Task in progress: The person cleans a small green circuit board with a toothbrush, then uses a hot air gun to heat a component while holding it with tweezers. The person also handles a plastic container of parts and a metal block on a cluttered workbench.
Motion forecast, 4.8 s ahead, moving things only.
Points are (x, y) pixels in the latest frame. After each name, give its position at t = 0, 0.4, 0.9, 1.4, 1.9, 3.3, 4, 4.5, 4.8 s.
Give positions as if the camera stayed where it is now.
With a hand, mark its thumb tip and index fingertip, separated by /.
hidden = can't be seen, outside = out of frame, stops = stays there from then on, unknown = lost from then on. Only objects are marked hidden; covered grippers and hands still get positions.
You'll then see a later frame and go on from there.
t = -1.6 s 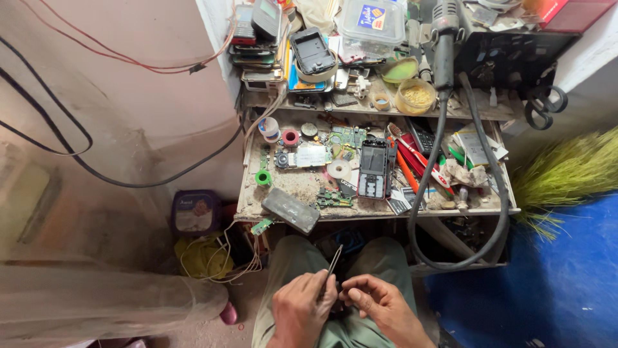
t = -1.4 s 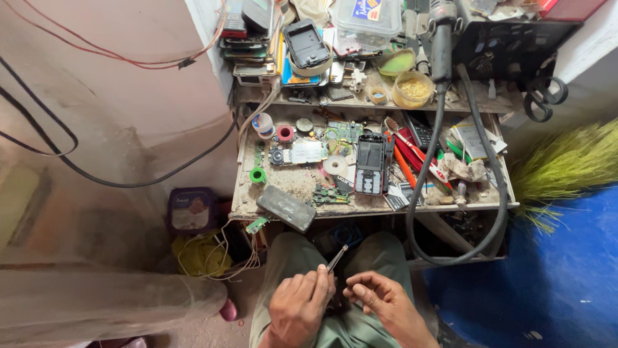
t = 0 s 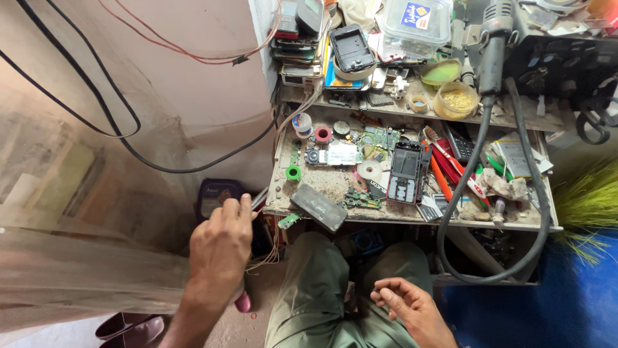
metal tweezers: (258, 201) (257, 229) (284, 237) (270, 188) (323, 163) (275, 260) (287, 260) (217, 257) hidden
gray metal block: (319, 207) (319, 207) (316, 205) (392, 200) (446, 225) (490, 215) (482, 193) (480, 188) (480, 188)
small green circuit board: (288, 221) (288, 221) (290, 218) (306, 197) (317, 184) stops
left hand: (253, 215)/(246, 198) (279, 236)/(264, 221) (277, 232)/(276, 218) (286, 199)/(287, 204) (315, 173)/(308, 169) (287, 263)/(294, 264) (296, 264)/(298, 249) (225, 254)/(224, 244) (117, 238)/(113, 219)
right hand: (387, 294)/(379, 287) (354, 251)/(358, 233) (323, 227)/(335, 205) (398, 226)/(415, 206) (449, 248)/(466, 231) (495, 229)/(507, 221) (465, 210)/(490, 208) (473, 212)/(490, 206) (380, 228)/(387, 218)

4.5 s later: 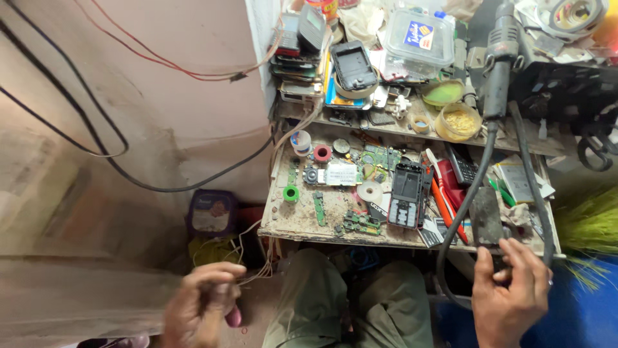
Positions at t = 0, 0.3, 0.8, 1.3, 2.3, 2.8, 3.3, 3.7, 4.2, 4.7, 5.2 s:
metal tweezers: (218, 291) hidden hidden hidden (319, 220) (306, 235) (289, 251) stops
small green circuit board: (319, 208) (319, 208) (319, 208) (319, 208) (325, 210) (329, 216) (324, 236) stops
orange utility knife: (440, 203) (440, 203) (440, 203) (440, 203) (556, 259) (443, 286) (341, 245) (337, 242) (335, 244) (337, 244) (331, 246)
left hand: (226, 287)/(226, 277) (117, 278)/(115, 260) (349, 282)/(352, 272) (332, 239)/(317, 229) (322, 227)/(311, 222) (321, 232)/(311, 228) (314, 253)/(314, 250) stops
right hand: (483, 251)/(502, 247) (387, 264)/(394, 254) (429, 281)/(432, 273) (464, 236)/(469, 228) outside/(611, 279) (456, 267)/(444, 246) (342, 255)/(343, 238) (341, 255)/(340, 238) (339, 259)/(338, 243) (343, 256)/(343, 242) (336, 262)/(334, 246)

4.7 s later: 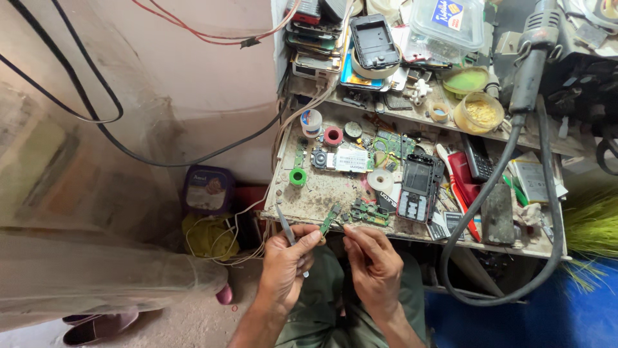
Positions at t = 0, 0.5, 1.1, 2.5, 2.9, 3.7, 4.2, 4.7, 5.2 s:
orange utility knife: (345, 229) (338, 231) (341, 230) (343, 230) (341, 230) (341, 231) (339, 230) (341, 228) (369, 237)
right hand: (347, 241)/(348, 226) (339, 246)/(339, 230) (344, 243)/(343, 227) (345, 241)/(346, 227) (344, 241)/(342, 228) (346, 241)/(344, 230) (342, 240)/(340, 227) (343, 240)/(343, 227) (360, 241)/(366, 221)

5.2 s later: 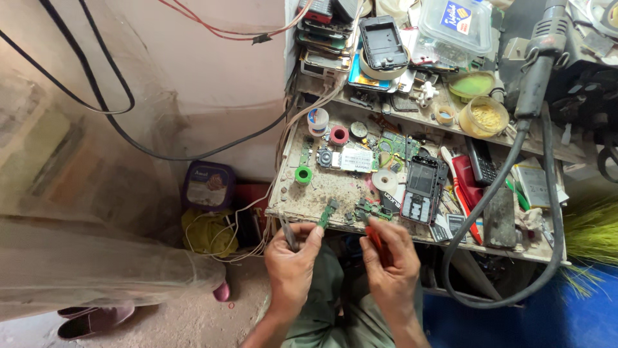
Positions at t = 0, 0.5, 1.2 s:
metal tweezers: (289, 235) (309, 219) (329, 227)
small green circuit board: (327, 215) (333, 200) (332, 198)
orange utility knife: (374, 237) (478, 183) (461, 175)
left hand: (318, 230)/(316, 228) (323, 210)/(314, 205) (337, 234)/(314, 200)
right hand: (364, 242)/(371, 221) (464, 185)/(488, 168) (411, 201)/(415, 190)

